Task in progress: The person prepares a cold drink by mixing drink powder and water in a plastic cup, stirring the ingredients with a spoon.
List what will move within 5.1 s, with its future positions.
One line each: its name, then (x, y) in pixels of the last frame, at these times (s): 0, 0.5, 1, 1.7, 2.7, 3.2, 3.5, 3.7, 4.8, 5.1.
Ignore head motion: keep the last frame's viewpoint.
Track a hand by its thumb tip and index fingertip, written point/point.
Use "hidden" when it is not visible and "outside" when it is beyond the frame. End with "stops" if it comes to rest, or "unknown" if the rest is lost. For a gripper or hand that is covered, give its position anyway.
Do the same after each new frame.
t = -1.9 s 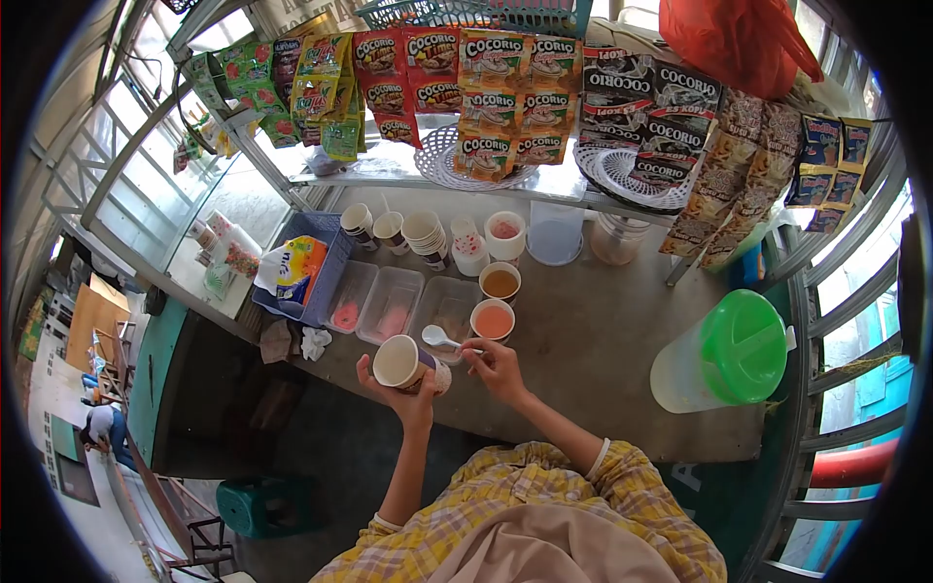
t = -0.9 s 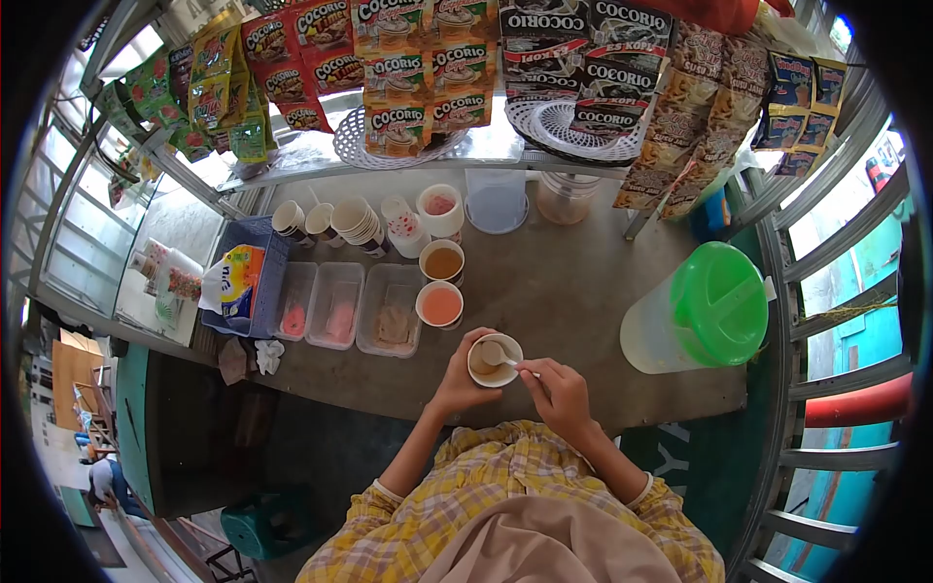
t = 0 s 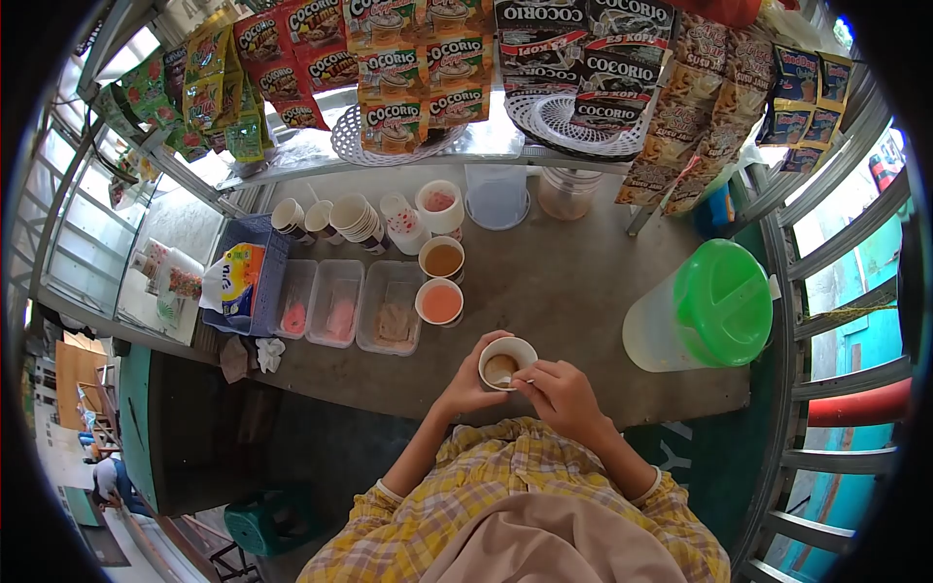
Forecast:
right hand: (520, 384)/(520, 377) (519, 387)/(520, 382) (524, 375)/(526, 371) (517, 380)/(518, 376) (531, 376)/(533, 373) (532, 391)/(531, 383) (531, 382)/(528, 374) (532, 385)/(523, 376) (538, 400)/(532, 394) (541, 398)/(532, 394)

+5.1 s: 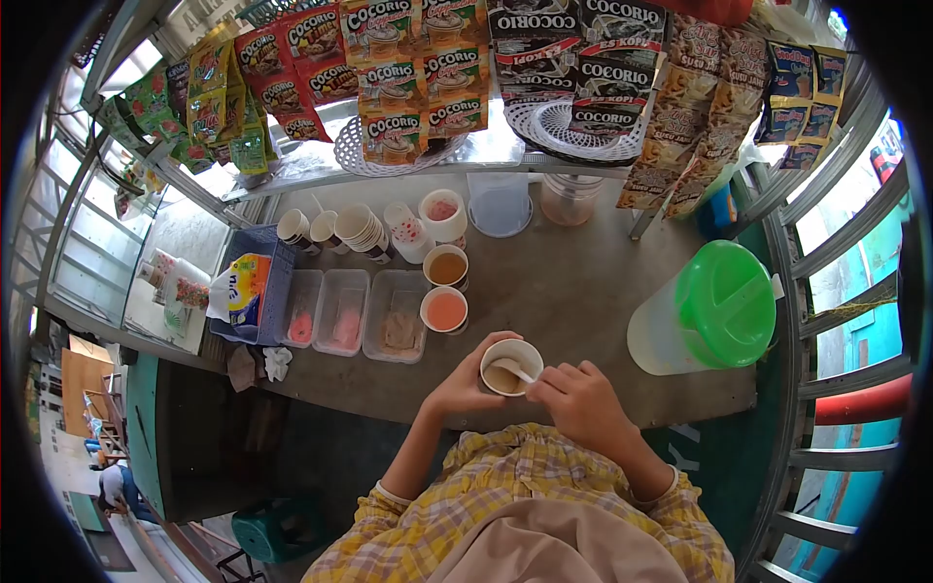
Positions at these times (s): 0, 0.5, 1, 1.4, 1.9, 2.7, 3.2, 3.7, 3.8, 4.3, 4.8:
white plastic spoon: (522, 375) (516, 381) (511, 387) (510, 391) (514, 387) (520, 378) (529, 376) stops
left hand: (510, 406)/(519, 338) (512, 402)/(515, 335) (517, 403)/(516, 335) (519, 404)/(515, 335) (518, 402)/(515, 336) (521, 399)/(522, 340) (523, 402)/(527, 349) (524, 401)/(525, 349) (526, 397)/(524, 349) (518, 386)/(510, 357) (521, 388)/(510, 359)
right hand: (545, 403)/(536, 399) (537, 407)/(528, 403) (535, 410)/(529, 407) (533, 413)/(525, 411) (533, 409)/(528, 405) (530, 395)/(534, 391) (531, 382)/(536, 381) (538, 379)/(540, 377) (539, 379)/(541, 378) (533, 377)/(537, 377) (531, 377)/(533, 377)

